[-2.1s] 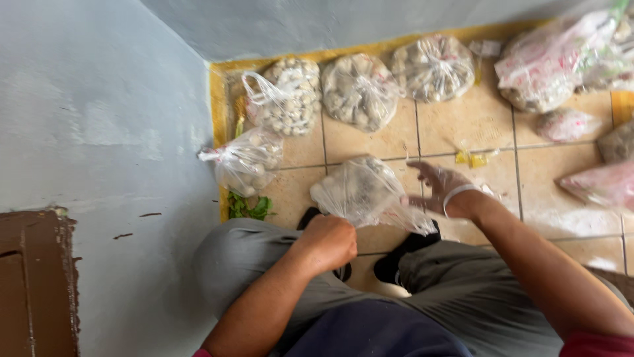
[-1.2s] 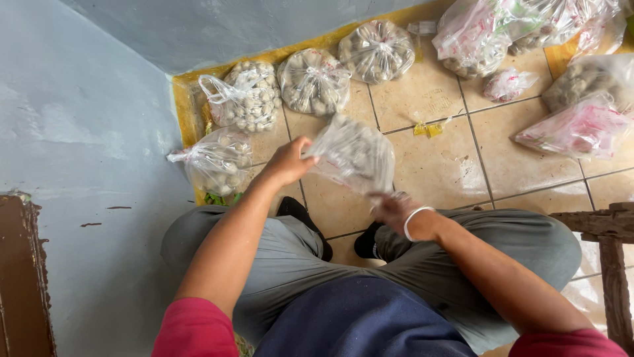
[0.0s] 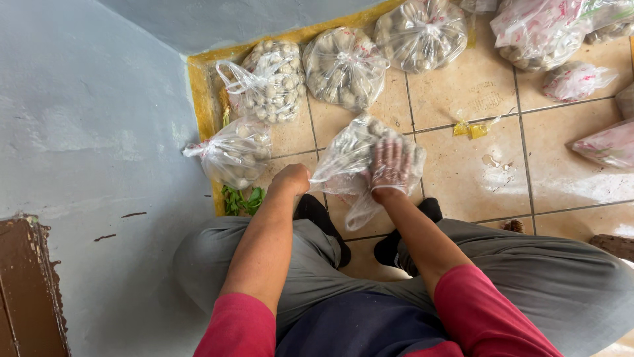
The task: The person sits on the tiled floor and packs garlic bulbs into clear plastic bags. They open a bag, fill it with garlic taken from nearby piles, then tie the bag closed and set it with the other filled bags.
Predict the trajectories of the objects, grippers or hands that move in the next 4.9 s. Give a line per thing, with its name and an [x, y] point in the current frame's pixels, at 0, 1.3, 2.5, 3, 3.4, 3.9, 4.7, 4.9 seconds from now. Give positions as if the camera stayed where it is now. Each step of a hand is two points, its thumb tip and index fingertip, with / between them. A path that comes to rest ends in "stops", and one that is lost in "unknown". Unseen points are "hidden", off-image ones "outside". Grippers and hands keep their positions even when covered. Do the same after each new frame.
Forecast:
clear plastic bag of garlic bulbs: [365, 161] [372, 159] [374, 162] [377, 162] [374, 164] [370, 167] stops
left hand: [300, 186]/[305, 184] [353, 225]/[356, 222] [365, 209]/[371, 188] [377, 190]/[378, 166] [377, 198]/[383, 173] [381, 201]/[384, 174] [386, 197]/[382, 173] [387, 198]/[381, 174]
right hand: [361, 170]/[377, 143] [387, 222]/[380, 212] [381, 207]/[386, 179] [380, 207]/[385, 185] [392, 195]/[398, 172] [399, 181]/[401, 164] [390, 156]/[384, 140] [389, 160]/[387, 142]

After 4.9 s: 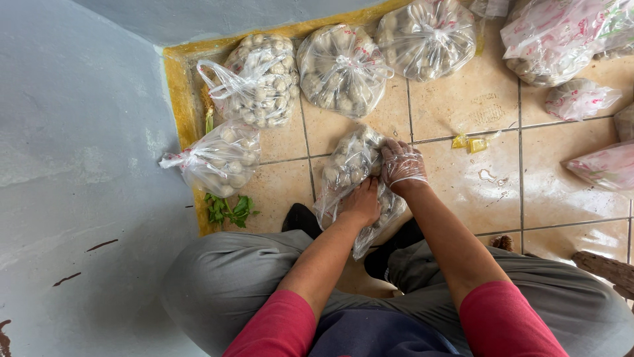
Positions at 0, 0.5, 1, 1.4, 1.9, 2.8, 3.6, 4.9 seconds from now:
clear plastic bag of garlic bulbs: [359, 171] [363, 172] [366, 173] [366, 172] [368, 173] [372, 166] [369, 158] [429, 202]
left hand: [378, 204]/[373, 178] [379, 204]/[373, 179] [382, 203]/[374, 180] [381, 204]/[374, 185] [382, 204]/[376, 189] [371, 200]/[370, 190] [335, 208]/[334, 195] [390, 229]/[391, 227]
right hand: [383, 165]/[382, 146] [366, 165]/[368, 145] [368, 164]/[359, 140] [362, 163]/[342, 147] [359, 176]/[341, 161] [375, 189]/[379, 184] [354, 225]/[353, 219] [478, 160]/[482, 171]

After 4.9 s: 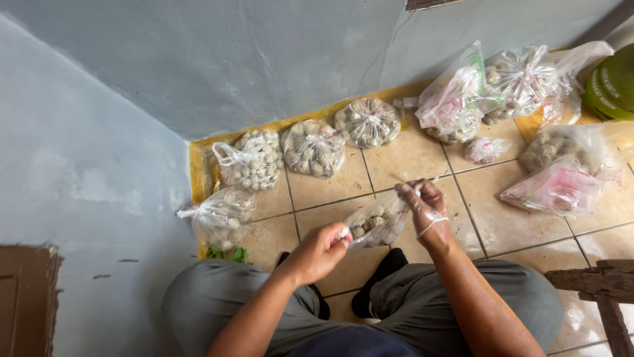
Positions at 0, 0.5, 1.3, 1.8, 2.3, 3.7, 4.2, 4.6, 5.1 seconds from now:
clear plastic bag of garlic bulbs: [375, 222] [364, 225] [357, 234] [350, 224] [339, 226] [334, 234] [325, 228] [336, 232] [341, 236]
left hand: [348, 244]/[350, 244] [364, 255]/[365, 256] [329, 244]/[326, 224] [382, 257]/[385, 251] [329, 220]/[334, 220] [306, 227]/[302, 225] [345, 230]/[346, 226] [309, 244]/[294, 213] [339, 249]/[339, 231]
right hand: [403, 189]/[409, 197] [377, 202]/[375, 181] [394, 226]/[391, 196] [370, 220]/[355, 196] [346, 252]/[342, 244] [363, 235]/[368, 234] [350, 245]/[350, 241] [347, 232]/[351, 231] [348, 245]/[347, 233]

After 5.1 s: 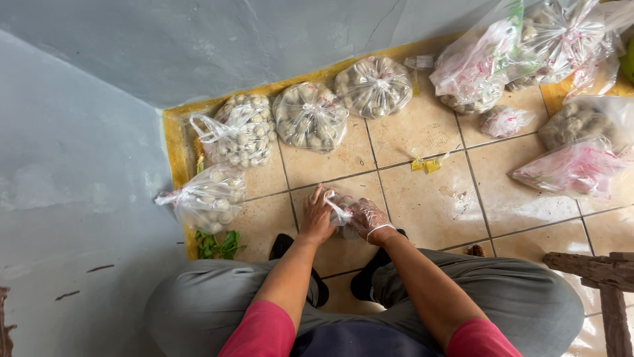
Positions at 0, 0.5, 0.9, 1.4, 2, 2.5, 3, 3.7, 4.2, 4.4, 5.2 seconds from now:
left hand: [337, 223]/[337, 204] [335, 217]/[334, 223] [336, 218]/[337, 215] [337, 218]/[337, 213] [343, 218]/[335, 214] [342, 206]/[341, 212] [352, 197]/[356, 210] [330, 180]/[339, 196] [343, 199]/[339, 190] [340, 219]/[339, 194] [356, 225]/[358, 214]
right hand: [347, 221]/[346, 208] [354, 228]/[357, 202] [350, 226]/[353, 205] [348, 225]/[349, 202] [353, 223]/[355, 199] [357, 215]/[355, 217] [353, 202]/[345, 203] [344, 210]/[344, 214] [342, 219]/[335, 214] [340, 221]/[337, 219] [356, 222]/[358, 213]

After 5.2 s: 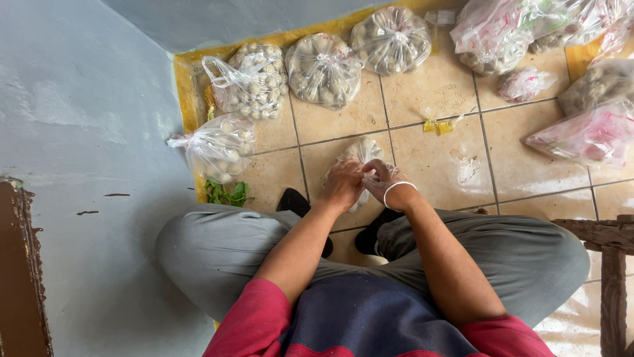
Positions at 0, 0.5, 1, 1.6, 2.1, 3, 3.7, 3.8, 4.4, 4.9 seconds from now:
clear plastic bag of garlic bulbs: [357, 171] [359, 167] [356, 168] [355, 173] [356, 176] [378, 137] [381, 112] [380, 133] [372, 142] [380, 51]
left hand: [365, 185]/[367, 174] [359, 174]/[362, 172] [364, 188]/[370, 162] [364, 183]/[371, 163] [309, 156]/[306, 126] [303, 184]/[301, 162] [310, 182]/[309, 160] [311, 182]/[309, 161] [310, 184]/[309, 162] [313, 185]/[312, 165]
right hand: [366, 180]/[368, 172] [363, 181]/[366, 179] [365, 198]/[365, 194] [373, 197]/[374, 194] [372, 195]/[365, 167] [392, 128]/[395, 128] [390, 98]/[391, 97] [387, 120]/[388, 115] [379, 147]/[376, 134] [404, 46]/[396, 45]

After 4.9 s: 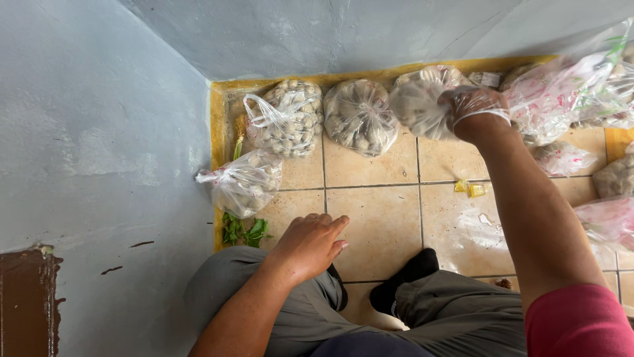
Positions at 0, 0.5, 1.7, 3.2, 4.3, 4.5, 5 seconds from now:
clear plastic bag of garlic bulbs: [424, 106] [399, 98] stops
clear bag of small garlic bulbs with white loop handles: [286, 119] [286, 119] [296, 112] [394, 232] [371, 222] [373, 226] [377, 226]
left hand: [345, 244]/[344, 221] [336, 249]/[338, 224] [288, 106]/[292, 109] [381, 257]/[393, 245] [379, 213]/[380, 211] [387, 217]/[390, 202] [382, 229]/[381, 217]
right hand: [451, 108]/[441, 104] [416, 164]/[413, 143] [469, 262]/[469, 244] [425, 235]/[427, 228] [377, 246]/[377, 236] [386, 234]/[382, 229] [395, 236]/[396, 230]

